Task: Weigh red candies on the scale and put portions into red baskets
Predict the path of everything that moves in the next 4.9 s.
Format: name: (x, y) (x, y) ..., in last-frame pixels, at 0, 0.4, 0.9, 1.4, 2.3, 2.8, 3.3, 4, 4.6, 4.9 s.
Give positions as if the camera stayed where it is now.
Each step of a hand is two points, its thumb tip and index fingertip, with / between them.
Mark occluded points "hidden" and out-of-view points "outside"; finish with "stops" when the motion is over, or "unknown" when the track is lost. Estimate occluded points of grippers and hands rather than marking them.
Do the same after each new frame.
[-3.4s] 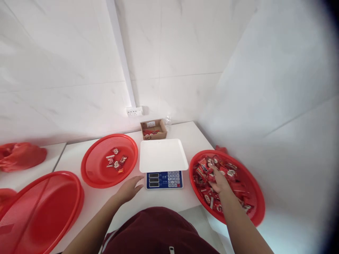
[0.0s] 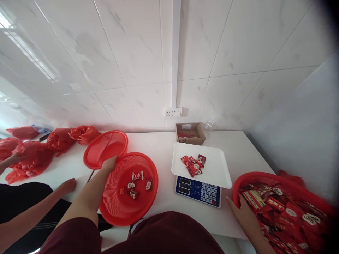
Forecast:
red plastic basket: (129, 188) (96, 195) (99, 190) stops
red plastic basket: (106, 149) (133, 146) (141, 152) (144, 154) stops
small bunch of red candies: (187, 161) (187, 161) (187, 161) (187, 162) (157, 152) (151, 159) (151, 159) hidden hidden hidden
handful of red candies: (197, 166) (197, 166) (197, 166) (197, 166) (197, 166) (200, 165) (207, 168) (164, 153) (148, 164) (148, 164)
left hand: (116, 163)/(118, 158) (117, 166)/(124, 163) (158, 169)/(157, 162) (199, 180)/(197, 161) (161, 153)/(161, 148) (206, 174)/(200, 156) (212, 171)/(209, 168) (168, 150)/(167, 152) (169, 168)/(169, 163) (184, 181)/(185, 177)

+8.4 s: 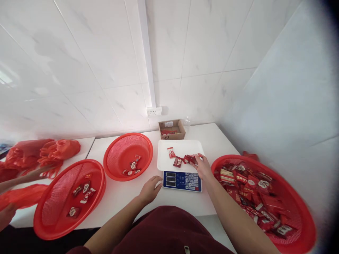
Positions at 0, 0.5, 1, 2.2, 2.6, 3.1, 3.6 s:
handful of red and white candies: (194, 160) (194, 160) (176, 153) stops
long red and white candy: hidden hidden hidden (227, 188) (197, 162) (189, 162) (189, 162)
left hand: (161, 184)/(164, 181) (161, 184)/(164, 181) (161, 185)/(164, 182) (162, 189)/(165, 186) (164, 189)/(167, 186) (156, 191)/(159, 188) (160, 199)/(163, 196)
right hand: (195, 154)/(198, 154) (197, 154)/(199, 152) (187, 158)/(190, 152) (223, 187)/(224, 183) (201, 166)/(202, 160) (212, 191)/(218, 184) (212, 194)/(216, 190)

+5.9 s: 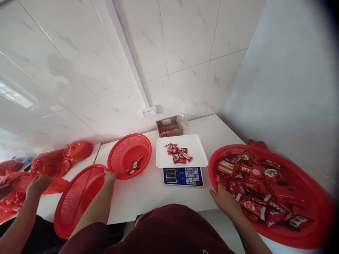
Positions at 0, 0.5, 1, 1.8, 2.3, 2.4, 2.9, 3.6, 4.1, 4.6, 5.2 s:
red plastic basket: hidden hidden (109, 152) (130, 156) stops
red plastic basket: (130, 156) (122, 173) (108, 203) (78, 203) stops
pair of red candies: (179, 159) (179, 159) (179, 159) (179, 159) (179, 159) (179, 159) (179, 159) (179, 159) (184, 152) (177, 155) (146, 158)
handful of red and white candies: (173, 149) (173, 149) (173, 149) (173, 149) (173, 150) (173, 150) (156, 146) (142, 160) (142, 160) (142, 160) hidden
long red and white candy: (186, 157) (186, 157) (186, 157) (186, 157) (186, 157) (186, 157) (186, 157) (186, 157) (186, 157) (185, 156) (149, 159)

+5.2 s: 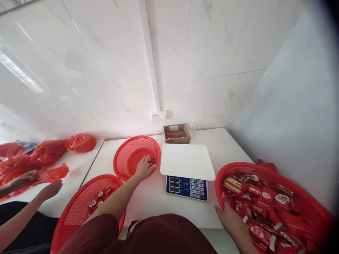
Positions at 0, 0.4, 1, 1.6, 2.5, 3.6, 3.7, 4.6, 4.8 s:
left hand: (153, 163)/(149, 155) (144, 179)/(142, 169) (130, 190)/(126, 174) (122, 185)/(123, 173) (138, 181)/(138, 178) (151, 180)/(152, 172) (157, 182)/(158, 175) (174, 194)/(176, 189) (174, 194)/(176, 189)
right hand: (217, 205)/(220, 202) (216, 205)/(220, 204) (216, 204)/(219, 203) (216, 204)/(220, 202) (217, 204)/(221, 202) (227, 208)/(226, 199) (227, 208)/(224, 197) (240, 189)/(241, 188) (236, 190)/(233, 188)

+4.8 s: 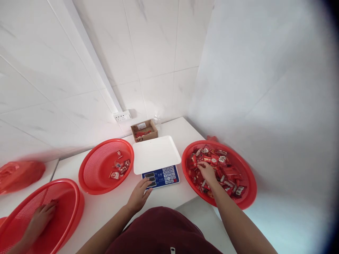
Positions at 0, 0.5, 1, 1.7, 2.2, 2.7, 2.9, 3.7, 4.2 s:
red candy packet: hidden hidden (201, 170) (164, 158) stops
handful of red candies: hidden hidden hidden hidden (208, 179) (211, 172) (181, 179) (172, 183) (166, 186)
left hand: (151, 188)/(152, 183) (151, 189)/(153, 184) (152, 190)/(154, 185) (150, 190)/(152, 185) (155, 187)/(158, 183) (155, 189)/(158, 184) (167, 187)/(166, 175) (176, 196)/(173, 174) (167, 191)/(169, 180)
right hand: (198, 164)/(196, 164) (195, 176)/(200, 165) (198, 172)/(198, 166) (192, 168)/(192, 156) (206, 183)/(203, 174) (207, 166)/(208, 163) (181, 177)/(180, 176) (172, 173)/(170, 173) (167, 175)/(161, 179)

